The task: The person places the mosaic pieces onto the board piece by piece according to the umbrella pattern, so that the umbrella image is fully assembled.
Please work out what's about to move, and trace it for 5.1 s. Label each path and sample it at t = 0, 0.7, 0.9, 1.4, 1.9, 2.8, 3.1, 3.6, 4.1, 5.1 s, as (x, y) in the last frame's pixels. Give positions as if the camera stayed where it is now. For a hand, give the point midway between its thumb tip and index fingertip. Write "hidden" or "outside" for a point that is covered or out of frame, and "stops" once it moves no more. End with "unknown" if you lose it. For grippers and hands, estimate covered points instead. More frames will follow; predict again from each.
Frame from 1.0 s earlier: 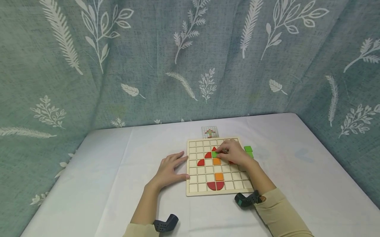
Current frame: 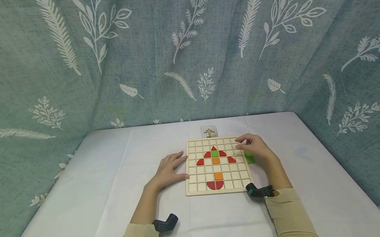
green square tile: (247, 148) (247, 148) (247, 148) (247, 145) (247, 143) (224, 145) (217, 149) (208, 159) stops
right hand: (229, 143) (242, 145) (242, 146) (242, 145) (241, 143) (220, 147) (211, 150) (202, 159) (202, 161) (218, 150)

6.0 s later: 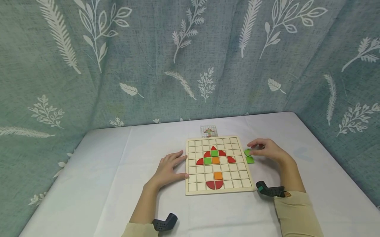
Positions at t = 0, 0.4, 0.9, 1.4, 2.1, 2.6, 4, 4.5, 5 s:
green square tile: (248, 152) (248, 152) (248, 151) (243, 149) (226, 158) (223, 160) stops
right hand: (241, 149) (243, 151) (243, 151) (238, 149) (222, 157) (219, 159) (237, 155) (244, 158) (242, 156)

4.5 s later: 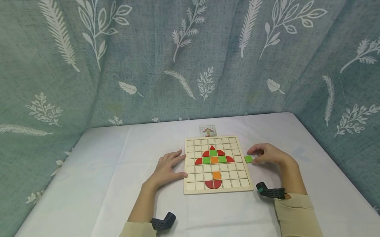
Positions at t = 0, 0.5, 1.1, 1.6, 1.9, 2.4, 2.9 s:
green square tile: (249, 159) (247, 156) (245, 150) (237, 148) (231, 151) (223, 161) (217, 167)
right hand: (242, 158) (241, 156) (240, 150) (232, 150) (226, 152) (218, 162) (211, 167)

